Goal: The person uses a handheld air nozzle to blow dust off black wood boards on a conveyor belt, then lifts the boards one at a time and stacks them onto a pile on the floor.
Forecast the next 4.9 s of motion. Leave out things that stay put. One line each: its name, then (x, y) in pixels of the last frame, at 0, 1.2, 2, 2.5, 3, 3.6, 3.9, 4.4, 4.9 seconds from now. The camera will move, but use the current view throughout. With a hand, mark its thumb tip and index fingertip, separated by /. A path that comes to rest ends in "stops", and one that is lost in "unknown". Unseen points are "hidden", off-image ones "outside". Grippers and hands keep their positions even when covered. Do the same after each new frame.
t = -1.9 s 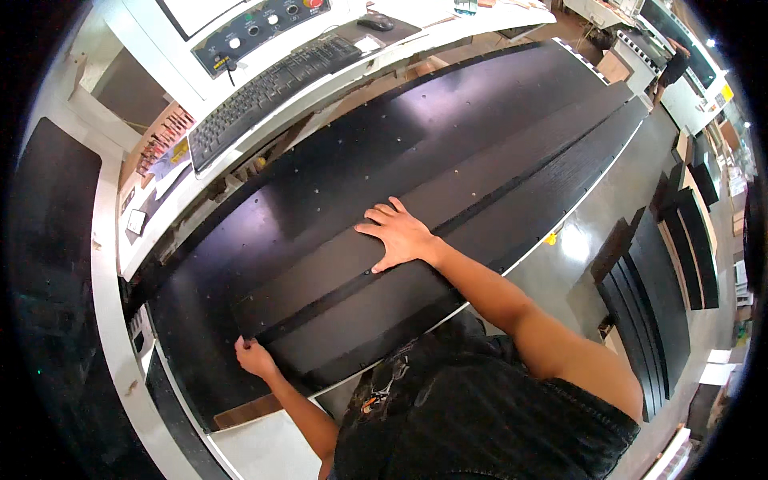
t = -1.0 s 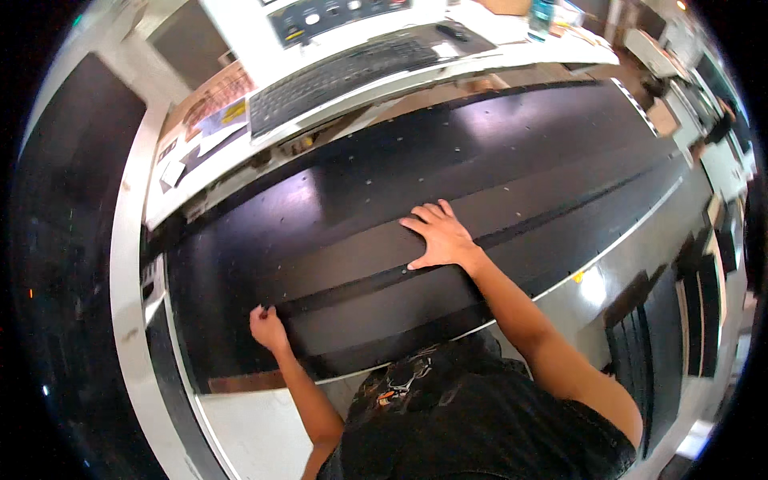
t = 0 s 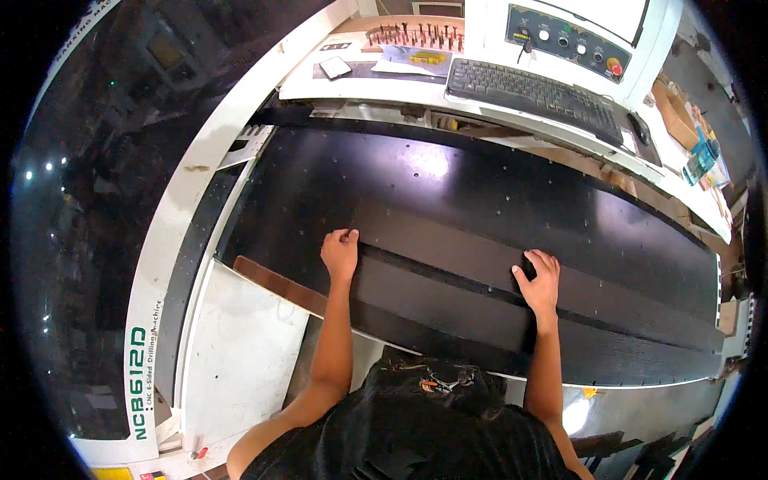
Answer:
long black wood board: (510, 265) (515, 267) (516, 277) stops
right hand: (515, 269)/(527, 252) (523, 267)/(533, 255) (530, 265)/(541, 257) stops

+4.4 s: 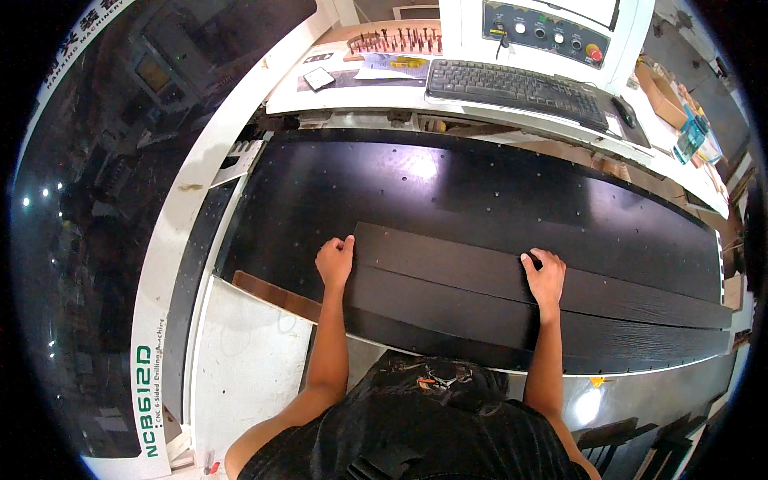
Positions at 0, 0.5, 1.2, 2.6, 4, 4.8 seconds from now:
long black wood board: (512, 275) (510, 274) (508, 275) (538, 275) (497, 293) (497, 293)
left hand: (351, 238)/(344, 249) (350, 238)/(344, 249) (349, 238)/(343, 249) (386, 235)/(374, 230) (347, 263)/(348, 247) (364, 277)/(359, 264)
right hand: (525, 257)/(535, 251) (525, 256)/(535, 251) (526, 254)/(534, 251) (609, 372)/(607, 374) (598, 364)/(598, 369) (583, 368)/(580, 374)

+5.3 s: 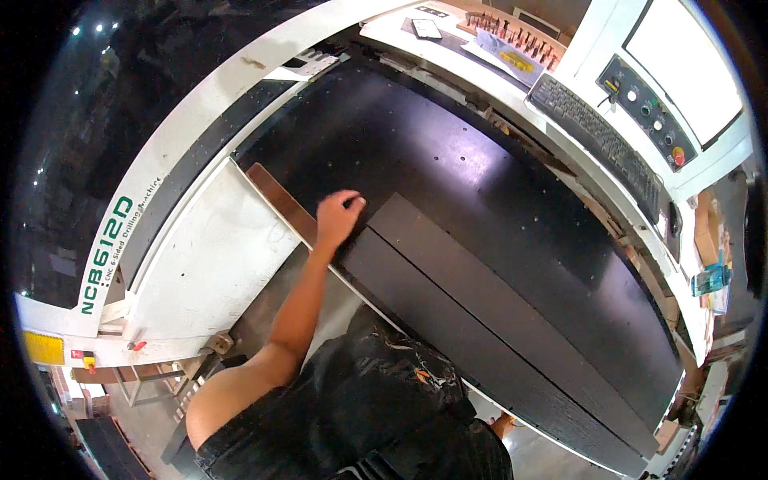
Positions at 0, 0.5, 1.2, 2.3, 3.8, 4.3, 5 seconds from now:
yellow air blow gun: (512, 421) (502, 412) outside (518, 219) (454, 101) (413, 86) (519, 228)
long black wood board: hidden hidden (575, 196) (575, 196) (556, 195) (544, 196) (534, 244)
left hand: (363, 202)/(358, 195) (349, 201)/(338, 183) (346, 198)/(339, 181) (387, 166)/(392, 154) (470, 126)/(477, 120) (471, 135)/(477, 108) (413, 157)/(425, 131)
right hand: (514, 407)/(511, 413) (505, 406)/(503, 408) outside (518, 203)/(521, 215) (451, 91)/(452, 107) (408, 79)/(422, 92) (523, 224)/(522, 242)

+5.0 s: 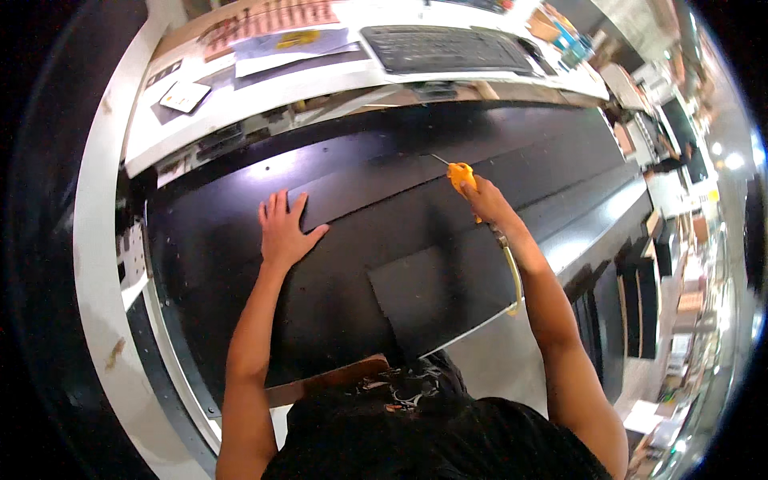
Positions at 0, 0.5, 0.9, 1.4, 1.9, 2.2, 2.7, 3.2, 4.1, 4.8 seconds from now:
yellow air blow gun: (463, 182) (520, 206) (592, 198) (593, 176) (633, 204) (584, 317) (514, 368) (558, 300) (541, 287) (541, 287)
long black wood board: (438, 162) (460, 173) (480, 172) (479, 164) (491, 171) (487, 168) (492, 144) (486, 149) (520, 177) (532, 214)
left hand: (326, 227)/(305, 194) (293, 248)/(277, 227) (298, 232)/(281, 214) (315, 232)/(299, 211) (309, 236)/(294, 213) (315, 235)/(300, 212) (386, 183)/(376, 153) (388, 222)/(384, 179) (387, 290)/(365, 243) (402, 340)/(359, 289)
right hand: (468, 179)/(473, 188) (505, 204)/(509, 207) (569, 190)/(569, 197) (582, 177)/(580, 185) (626, 203)/(621, 209) (579, 323)/(570, 329) (496, 370)/(491, 376) (538, 301)/(538, 299) (584, 221)/(572, 216) (569, 214)/(564, 209)

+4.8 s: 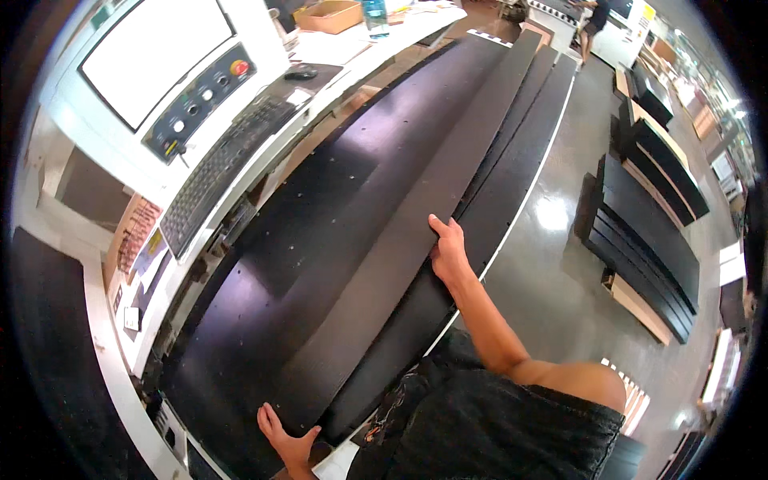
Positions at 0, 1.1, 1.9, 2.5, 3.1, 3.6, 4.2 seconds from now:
long black wood board: (480, 222) (480, 222) (480, 222) (469, 256) (472, 249) (405, 272) (268, 330)
long black wood board: (414, 230) (399, 257) (416, 247) (299, 300) stops
left hand: (321, 426)/(265, 403) (299, 383)/(276, 388) (286, 395)/(276, 395) (363, 434)/(312, 417) (340, 447)/(295, 424) (301, 465)/(251, 445) (216, 448)/(183, 427)
right hand: (432, 214)/(428, 209) (429, 235)/(430, 196) (407, 244)/(408, 210) (499, 227)/(518, 221) (503, 210)/(502, 210) (456, 220)/(456, 213) (349, 240)/(360, 227)

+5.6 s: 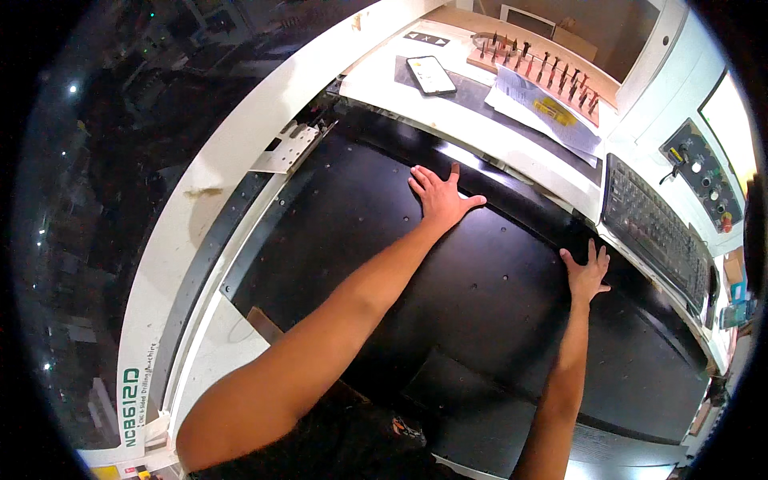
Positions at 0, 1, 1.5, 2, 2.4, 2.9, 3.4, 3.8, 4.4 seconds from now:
long black wood board: (546, 216) (500, 189) (529, 210) (532, 212) (555, 223) (529, 206) (517, 307) stops
long black wood board: (588, 438) (588, 438) (588, 438) (588, 438) (588, 438) (588, 438) (511, 446) (512, 449) (514, 457)
left hand: (485, 199)/(454, 164) (416, 164)/(389, 134) (411, 162)/(386, 132) (406, 162)/(383, 132) (406, 160)/(385, 133) (405, 156)/(384, 129) (404, 365)/(445, 340) (425, 362)/(446, 342) (429, 359)/(449, 341)
right hand: (562, 254)/(592, 241) (503, 214)/(534, 211) (501, 214)/(528, 212) (500, 214)/(525, 213) (495, 212)/(524, 208) (535, 390)/(541, 386) (424, 419)/(458, 419) (419, 395)/(460, 392) (422, 393)/(462, 393)

